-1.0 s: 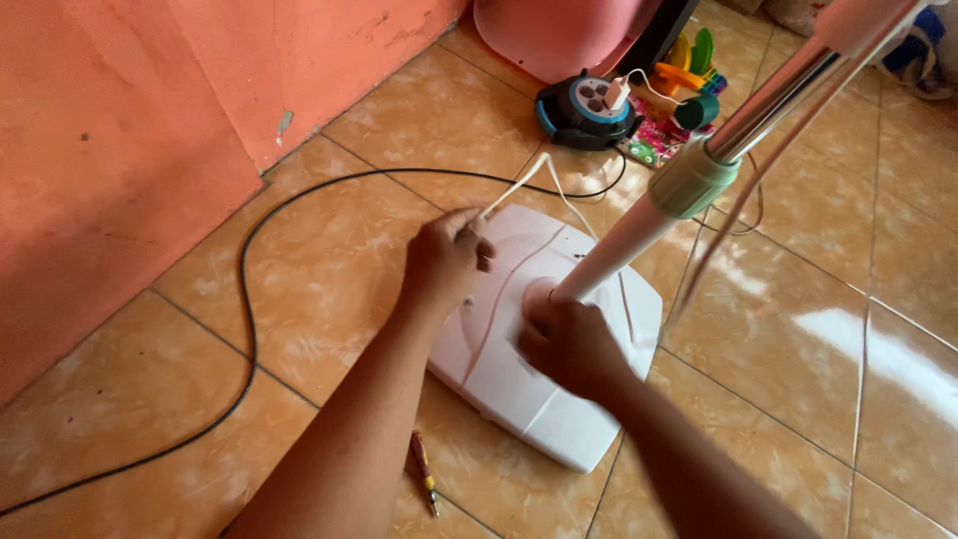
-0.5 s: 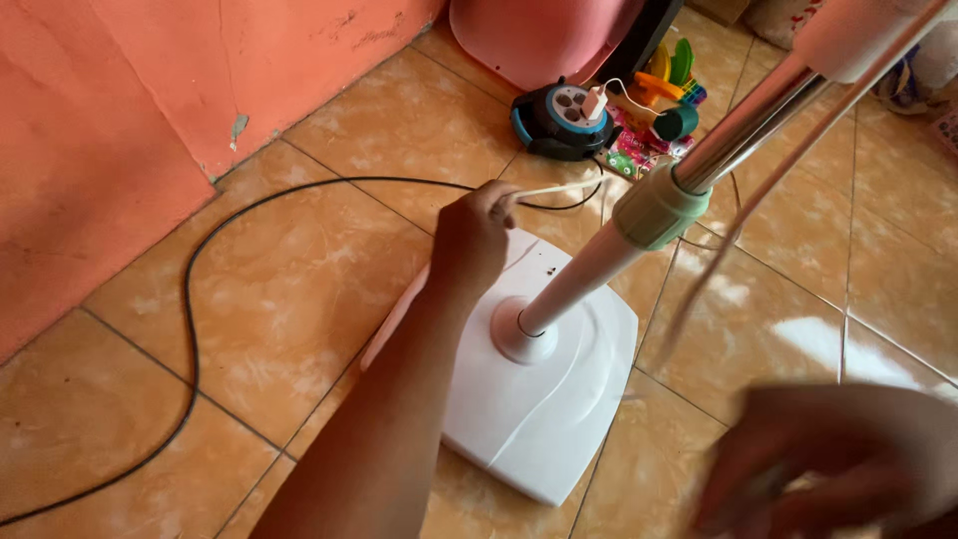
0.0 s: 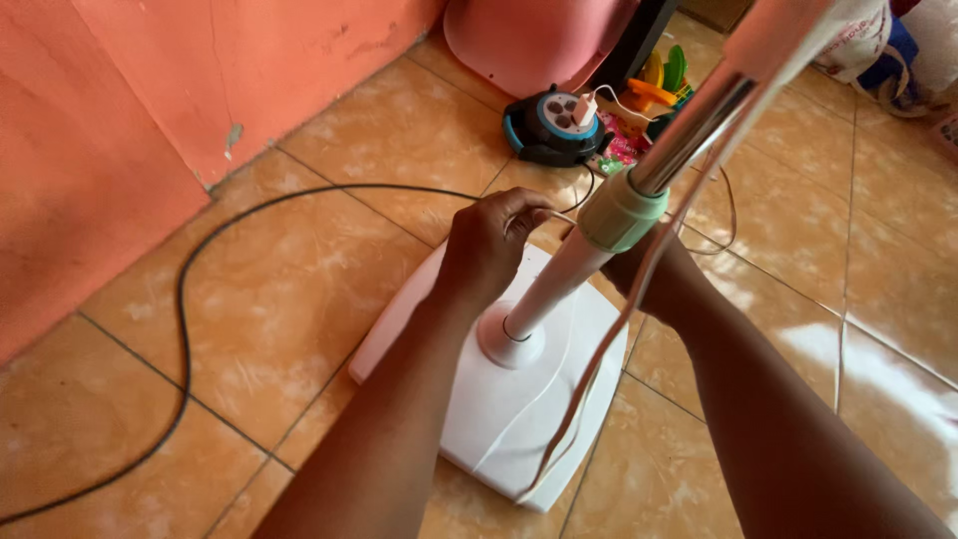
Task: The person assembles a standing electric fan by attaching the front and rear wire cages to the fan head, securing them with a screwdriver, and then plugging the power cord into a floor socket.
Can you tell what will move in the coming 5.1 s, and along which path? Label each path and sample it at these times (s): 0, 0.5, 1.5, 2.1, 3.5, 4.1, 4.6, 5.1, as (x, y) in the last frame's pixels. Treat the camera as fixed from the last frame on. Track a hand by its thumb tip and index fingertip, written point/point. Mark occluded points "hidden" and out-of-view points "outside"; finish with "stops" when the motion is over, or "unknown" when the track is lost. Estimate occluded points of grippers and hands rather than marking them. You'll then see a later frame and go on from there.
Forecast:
white power cord with plug: (566, 220) (768, 359) (941, 186) (940, 236) (634, 204) (625, 212) (648, 206) (429, 201)
left hand: (539, 215)/(544, 204) (511, 111)/(467, 90) outside (877, 136)/(811, 117) (588, 49)/(580, 65) (597, 59)/(585, 71) outside unknown
right hand: (578, 250)/(578, 249) (793, 271)/(751, 265) outside outside (585, 75)/(583, 75) (586, 82)/(584, 81) (590, 37)/(581, 24) unknown

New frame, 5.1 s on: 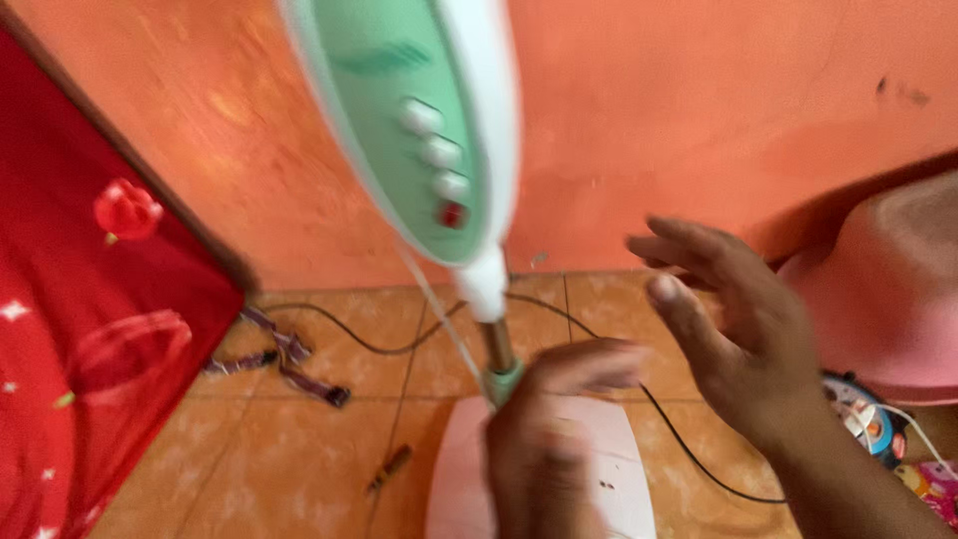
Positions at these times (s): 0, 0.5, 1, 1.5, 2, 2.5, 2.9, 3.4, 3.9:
left hand: (561, 439)/(624, 350) (99, 394)/(280, 343) outside/(152, 303) outside/(36, 144) outside unknown
right hand: (652, 284)/(660, 222) (423, 255)/(472, 136) (457, 292)/(522, 187) (288, 288)/(445, 124) unknown

